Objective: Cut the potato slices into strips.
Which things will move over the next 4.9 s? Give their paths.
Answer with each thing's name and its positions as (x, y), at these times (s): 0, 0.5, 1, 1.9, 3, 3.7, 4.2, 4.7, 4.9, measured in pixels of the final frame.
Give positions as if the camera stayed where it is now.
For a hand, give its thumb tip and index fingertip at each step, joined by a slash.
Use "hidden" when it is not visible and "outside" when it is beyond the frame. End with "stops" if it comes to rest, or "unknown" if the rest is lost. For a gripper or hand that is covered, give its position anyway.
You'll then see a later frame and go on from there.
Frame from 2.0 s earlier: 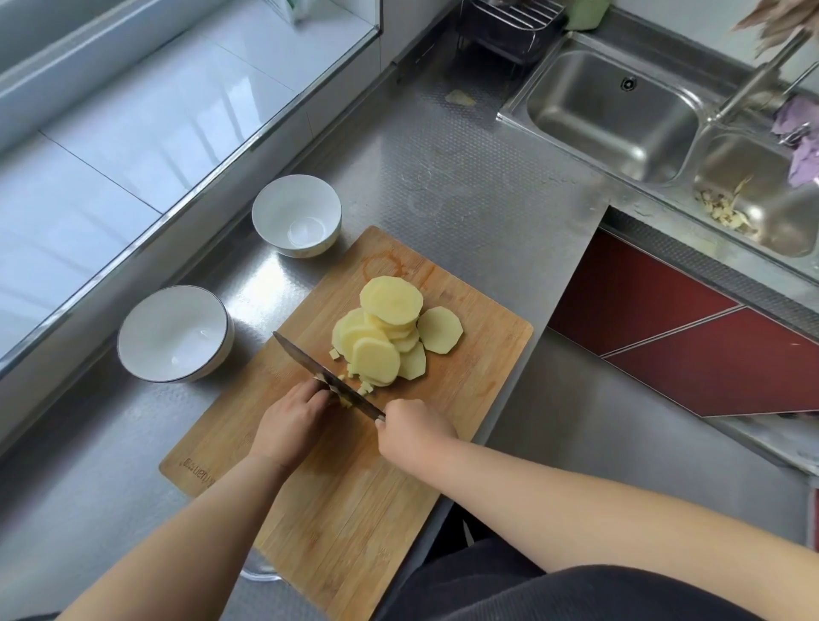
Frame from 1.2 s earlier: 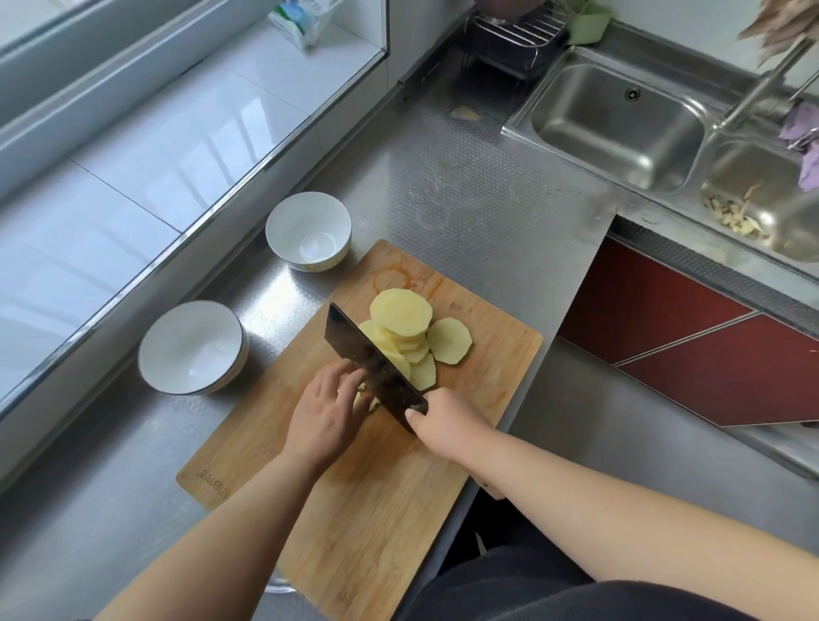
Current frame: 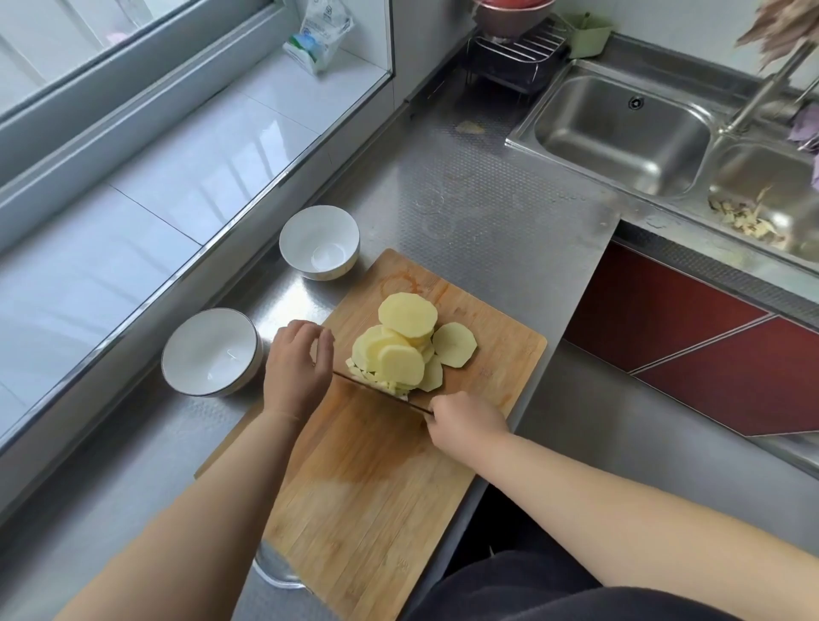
cleaver with wooden handle: (381, 391) (390, 412) (391, 418) (399, 430) (396, 435) (375, 398) (391, 384) stops
round potato slice: (401, 365) (401, 365) (401, 365) (407, 369) (402, 372) (341, 333) (340, 400) (356, 409) (355, 410)
diced potato pieces: (377, 382) (375, 398) (392, 393) (396, 401) (396, 401) (388, 383) hidden hidden hidden
left hand: (327, 331)/(331, 344) (382, 369)/(376, 381) (374, 399)/(382, 397) (398, 382)/(409, 333) (406, 381)/(412, 358) (338, 333)/(344, 307) (340, 398)/(351, 375) (350, 435)/(367, 375) (351, 423)/(368, 373)
right hand: (429, 409)/(439, 416) (439, 418)/(438, 410) (468, 468)/(460, 443) (450, 433)/(439, 419) (437, 440)/(435, 428) (405, 419)/(419, 426) (422, 404)/(432, 411) (418, 405)/(431, 417) (418, 406)/(431, 420)

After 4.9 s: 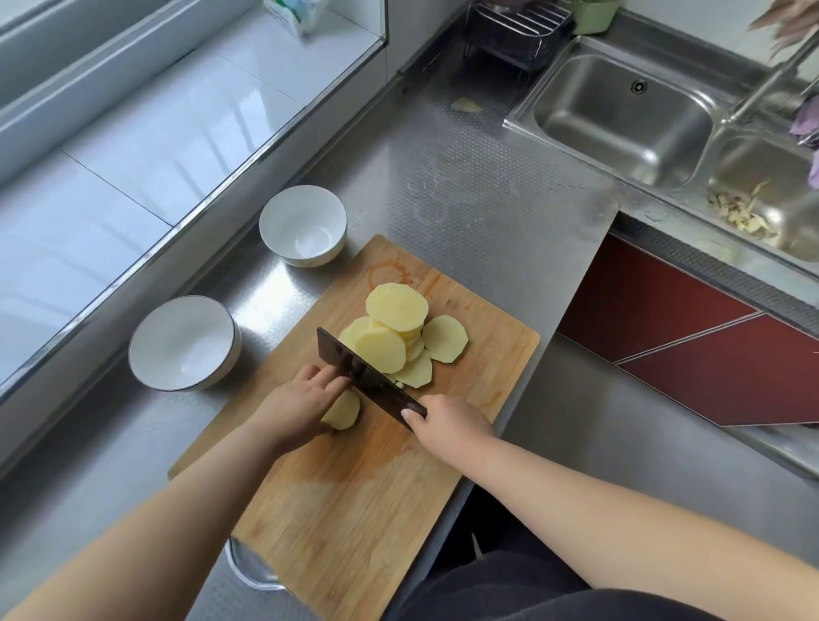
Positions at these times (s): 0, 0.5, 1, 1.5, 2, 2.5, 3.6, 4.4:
cleaver with wooden handle: (372, 382) (365, 381) (342, 382) (340, 387) (360, 384) (341, 396) (342, 400) (348, 399)
left hand: (336, 421)/(355, 368) (324, 444)/(341, 391) (319, 420)/(330, 403) (324, 422)/(333, 404) (322, 427)/(329, 411) (320, 427)/(329, 408) (318, 429)/(323, 412) (315, 424)/(318, 409)
right hand: (406, 405)/(419, 420) (414, 412)/(411, 408) (400, 415)/(396, 408) (406, 422)/(402, 421) (405, 417)/(412, 417) (406, 432)/(409, 440) (402, 434)/(407, 443) (397, 436)/(406, 439)

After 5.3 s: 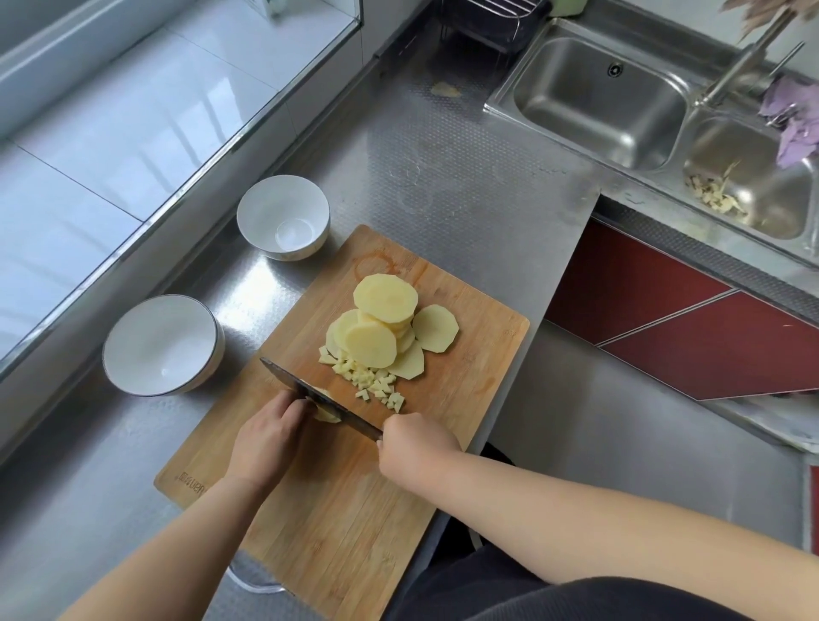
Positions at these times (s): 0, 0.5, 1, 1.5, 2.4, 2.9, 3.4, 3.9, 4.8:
cleaver with wooden handle: (326, 401) (332, 405) (334, 408) (334, 415) (385, 429) (436, 356) (415, 361) (388, 360) (355, 364)
left hand: (301, 434)/(307, 406) (304, 395)/(304, 390) (330, 399)/(342, 388) (341, 415)/(337, 401) (327, 389)/(346, 386) (342, 399)/(352, 357) (323, 422)/(347, 355) (322, 434)/(316, 366) (353, 412)/(301, 368)
right hand: (390, 440)/(392, 444) (394, 440)/(399, 445) (398, 433)/(401, 447) (401, 417)/(401, 421) (458, 420)/(438, 398) (497, 381)/(483, 364) (476, 387)/(463, 369) (439, 390)/(435, 374) (400, 398)/(398, 393)

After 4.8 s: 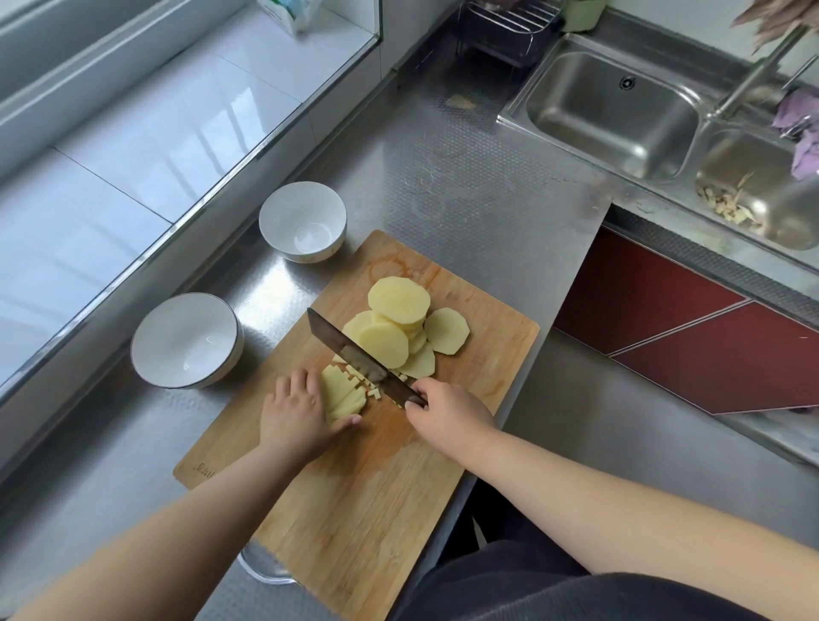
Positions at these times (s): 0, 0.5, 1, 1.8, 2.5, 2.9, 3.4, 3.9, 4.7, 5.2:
cleaver with wooden handle: (367, 362) (358, 362) (344, 379) (358, 375) (339, 386) (342, 383) (341, 388) (340, 380) (337, 393) (332, 385)
round potato slice: (340, 393) (344, 397) (348, 402) (339, 401) (336, 402) (336, 401) (336, 401) (333, 404) stops
left hand: (364, 410)/(315, 366) (346, 399)/(327, 375) (328, 427)/(333, 404) (338, 389)/(319, 366) (312, 385)/(307, 380) (312, 383)/(310, 380) (311, 383)/(310, 381) (310, 384)/(310, 386) (304, 388)/(308, 386) (314, 401)/(304, 400)
right hand: (411, 396)/(409, 391) (402, 393)/(401, 390) (402, 416)/(400, 405) (401, 410)/(408, 403) (392, 420)/(396, 426) (394, 420)/(396, 425) (394, 433)/(398, 437) (382, 421)/(389, 423) (388, 438)/(393, 441) (376, 425)/(388, 434)

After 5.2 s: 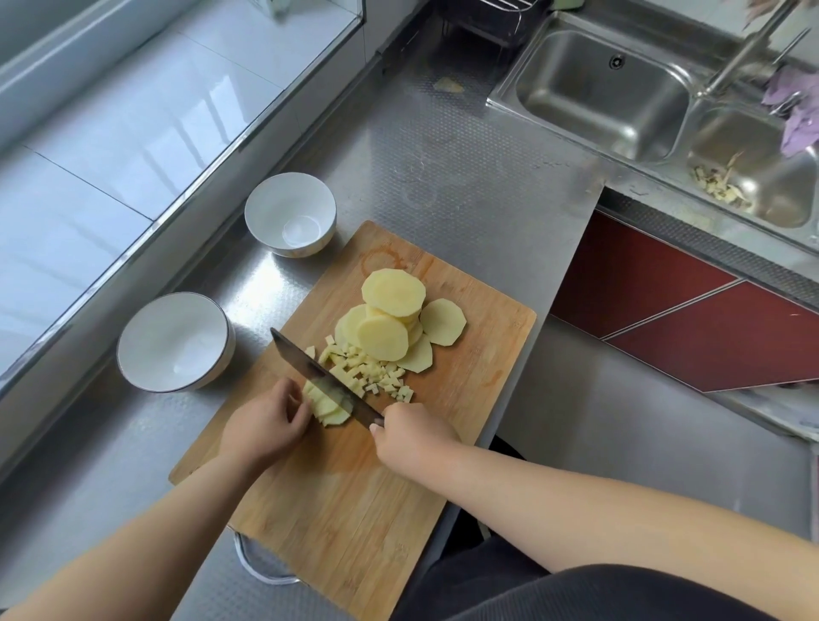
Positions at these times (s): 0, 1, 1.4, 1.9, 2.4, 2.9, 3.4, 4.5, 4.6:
cleaver with wooden handle: (329, 382) (344, 379) (323, 396) (320, 404) (338, 384) (323, 403) (351, 378) (393, 326) (394, 333)
left hand: (311, 398)/(300, 398) (310, 405)/(300, 401) (309, 406)/(296, 412) (300, 407)/(300, 412) (306, 410)/(304, 405) (285, 416)/(284, 414) (289, 382)/(288, 387) (347, 369)/(339, 361) (312, 352)/(307, 344)
right hand: (376, 421)/(387, 428) (377, 421)/(390, 430) (370, 435)/(380, 442) (377, 442)/(383, 450) (375, 423)/(389, 430) (365, 442)/(373, 451) (390, 410)/(398, 418) (437, 352)/(450, 363) (441, 352)/(448, 360)

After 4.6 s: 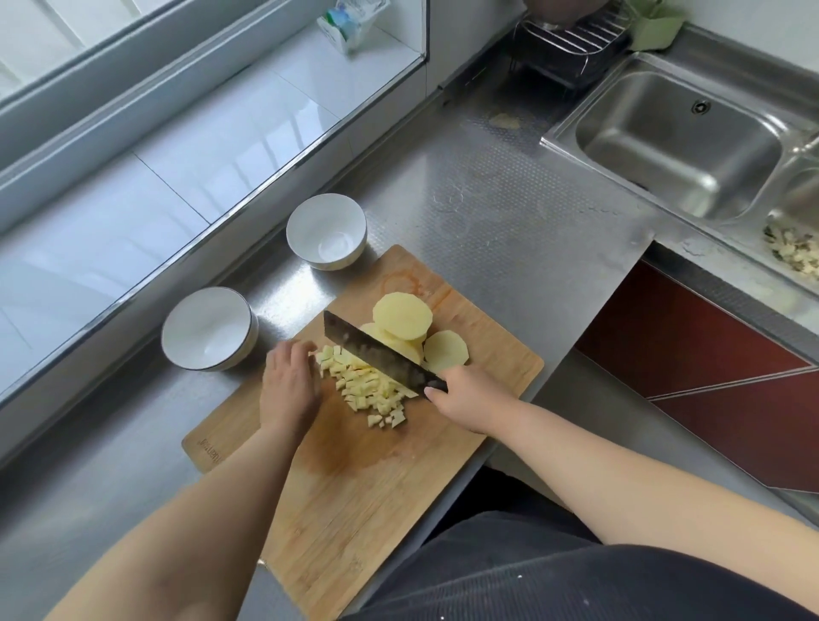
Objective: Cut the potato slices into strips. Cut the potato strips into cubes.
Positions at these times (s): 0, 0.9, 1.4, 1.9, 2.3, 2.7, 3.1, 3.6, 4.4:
cleaver with wooden handle: (386, 357) (406, 401) (418, 390) (413, 391) (420, 403) (432, 408) (439, 408) (452, 393) (450, 395)
diced potato pieces: (366, 385) (335, 356) (361, 378) (334, 348) (366, 385) stops
round potato slice: (394, 344) (394, 344) (394, 344) (394, 344) (394, 344) (400, 365) (394, 329) (407, 315) (415, 324)
large round potato slice: (402, 315) (402, 315) (402, 315) (402, 315) (402, 315) (402, 315) (402, 315) (402, 315) (419, 321)
left hand: (313, 360)/(312, 351) (400, 387)/(395, 378) (358, 370)/(359, 362) (410, 369)/(391, 357) (384, 350)/(375, 333) (403, 363)/(381, 340) (392, 321)/(382, 317) (410, 306)/(422, 270) (412, 338)/(440, 297)
right hand: (426, 385)/(435, 394) (478, 376)/(464, 361) (481, 360)/(466, 346) (476, 366)/(460, 347) (487, 382)/(467, 362) (502, 391)/(484, 370) (504, 378)/(488, 368) (515, 371)/(500, 360) (517, 378)/(500, 368)

